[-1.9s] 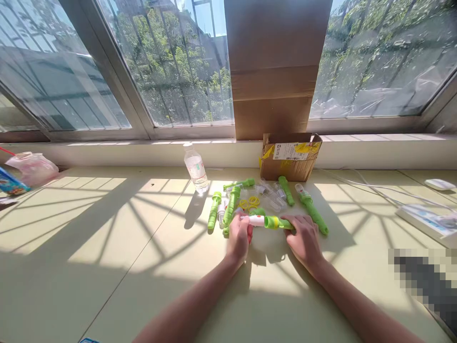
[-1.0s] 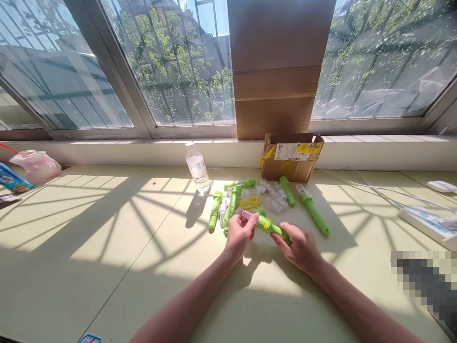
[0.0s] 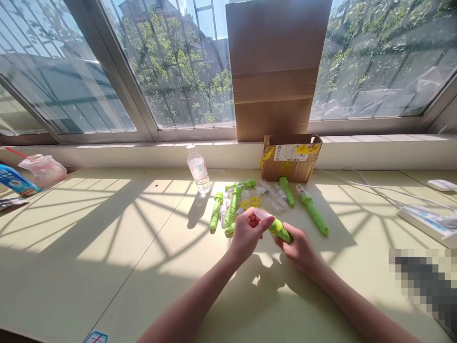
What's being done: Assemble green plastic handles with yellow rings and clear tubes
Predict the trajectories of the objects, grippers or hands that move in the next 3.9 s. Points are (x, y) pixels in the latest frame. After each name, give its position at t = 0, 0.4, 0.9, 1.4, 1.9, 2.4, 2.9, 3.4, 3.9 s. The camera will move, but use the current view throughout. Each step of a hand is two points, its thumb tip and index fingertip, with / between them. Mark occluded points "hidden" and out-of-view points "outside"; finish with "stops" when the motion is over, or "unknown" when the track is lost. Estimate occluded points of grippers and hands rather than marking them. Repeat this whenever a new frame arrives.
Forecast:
green handle with yellow ring and white tip: (278, 230) (285, 225) (297, 219) (298, 218) (292, 219) (282, 222) (279, 220) stops
clear plastic tube cap: hidden hidden hidden (273, 201) (261, 178) (265, 183) (261, 188) (265, 197) (263, 202)
left hand: (274, 216)/(269, 220) (289, 211)/(276, 219) (279, 205)/(268, 195) (281, 211)/(275, 199) (262, 165)/(262, 173) (263, 165)/(271, 183) (261, 168)/(263, 189) (264, 183)/(261, 193) (264, 190)/(256, 193)
right hand: (278, 238)/(283, 243) (275, 232)/(288, 243) (282, 223)/(289, 239) (282, 223)/(289, 240) (279, 226)/(289, 240) (275, 230)/(286, 238) (277, 230)/(280, 222) (278, 228)/(279, 219) (277, 230)/(280, 224)

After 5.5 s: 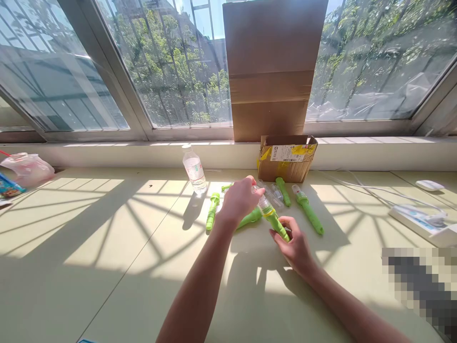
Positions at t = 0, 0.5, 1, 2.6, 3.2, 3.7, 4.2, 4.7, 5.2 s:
clear plastic tube cap: (263, 201) (263, 202) (264, 203) (264, 206) (270, 206) (271, 208) (273, 206) (265, 208) (271, 206)
left hand: (264, 189)/(258, 191) (264, 190)/(257, 192) (264, 192)/(257, 193) (262, 169)/(262, 184) (268, 175)/(266, 193) (279, 175)/(271, 197) (274, 171)/(271, 193) (269, 171)/(262, 191) (272, 175)/(270, 194)
right hand: (272, 231)/(276, 225) (272, 231)/(275, 223) (273, 231)/(275, 227) (272, 234)/(268, 238) (274, 232)/(276, 227) (266, 234)/(278, 245) (275, 229)/(284, 240) (265, 238)/(278, 244) (271, 229)/(278, 236)

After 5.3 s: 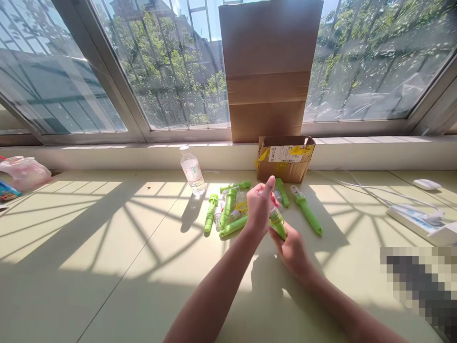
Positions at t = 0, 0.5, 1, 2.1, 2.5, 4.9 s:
clear plastic tube cap: (271, 208) (262, 212) (271, 208) (277, 210) (263, 210) (271, 210)
left hand: (275, 177)/(270, 197) (267, 178)/(261, 198) (273, 178)/(272, 198) (284, 178)/(278, 201) (261, 176)/(261, 200) (283, 181)/(278, 197)
right hand: (269, 231)/(275, 237) (264, 242)/(278, 249) (269, 229)/(276, 234) (274, 229)/(281, 237) (261, 239)/(272, 245) (266, 239)/(267, 240)

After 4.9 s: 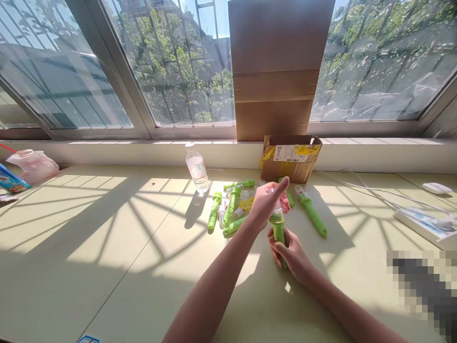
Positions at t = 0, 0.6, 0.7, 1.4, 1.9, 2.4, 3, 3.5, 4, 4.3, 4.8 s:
green handle with yellow ring and white tip: (278, 232) (301, 210) (301, 210) (300, 210) (301, 210) (301, 209) (300, 208) (305, 206) (303, 202) stops
clear plastic tube cap: (276, 210) (297, 188) (298, 188) (295, 192) (296, 194) (295, 192) (293, 190) (295, 188) (294, 188) stops
left hand: (290, 180)/(284, 196) (275, 214)/(264, 212) (270, 215)/(261, 214) (265, 215)/(258, 213) (251, 218)/(253, 206) (251, 217)/(252, 207) (253, 216)/(250, 207) (253, 215)/(250, 208) (247, 211)/(251, 205) (254, 205)/(257, 205) (260, 204)/(257, 212)
right hand: (270, 238)/(271, 240) (295, 216)/(295, 210) (295, 217)/(295, 210) (295, 217)/(300, 206) (295, 217)/(303, 205) unknown

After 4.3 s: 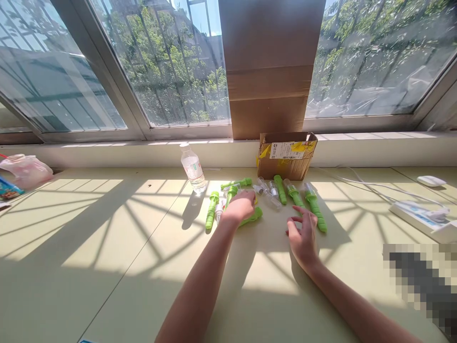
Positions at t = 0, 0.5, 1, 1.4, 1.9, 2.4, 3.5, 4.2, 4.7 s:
green plastic handle: (250, 218) (250, 218) (250, 218) (250, 218) (250, 218) (250, 218) (250, 218) (254, 230) (257, 239)
yellow plastic ring: hidden hidden hidden hidden hidden (256, 201) (275, 218) (278, 220) (282, 215)
left hand: (252, 204)/(255, 203) (258, 202)/(255, 210) (257, 200)/(256, 204) (263, 203)/(259, 208) (261, 206)/(258, 210) (252, 206)/(260, 203) (271, 219)/(267, 216) (265, 228)/(267, 216) (284, 223)/(282, 214)
right hand: (291, 221)/(292, 209) (289, 223)/(286, 211) (287, 222)/(285, 212) (286, 223)/(281, 214) (285, 223)/(281, 214) (285, 224)/(280, 215) (276, 223)/(274, 222) (276, 223)/(276, 225) (284, 218)/(281, 217)

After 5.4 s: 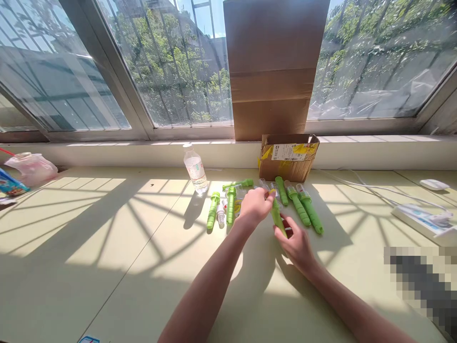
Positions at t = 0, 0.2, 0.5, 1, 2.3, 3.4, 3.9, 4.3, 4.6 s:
yellow plastic ring: (271, 194) (265, 188) (263, 191) (265, 200) (264, 205) (268, 204) (271, 207) stops
left hand: (275, 193)/(270, 202) (267, 188)/(263, 197) (264, 193)/(261, 198) (260, 207)/(266, 206) (268, 212)/(266, 205) (273, 209)/(268, 204) (274, 207)/(275, 196) stops

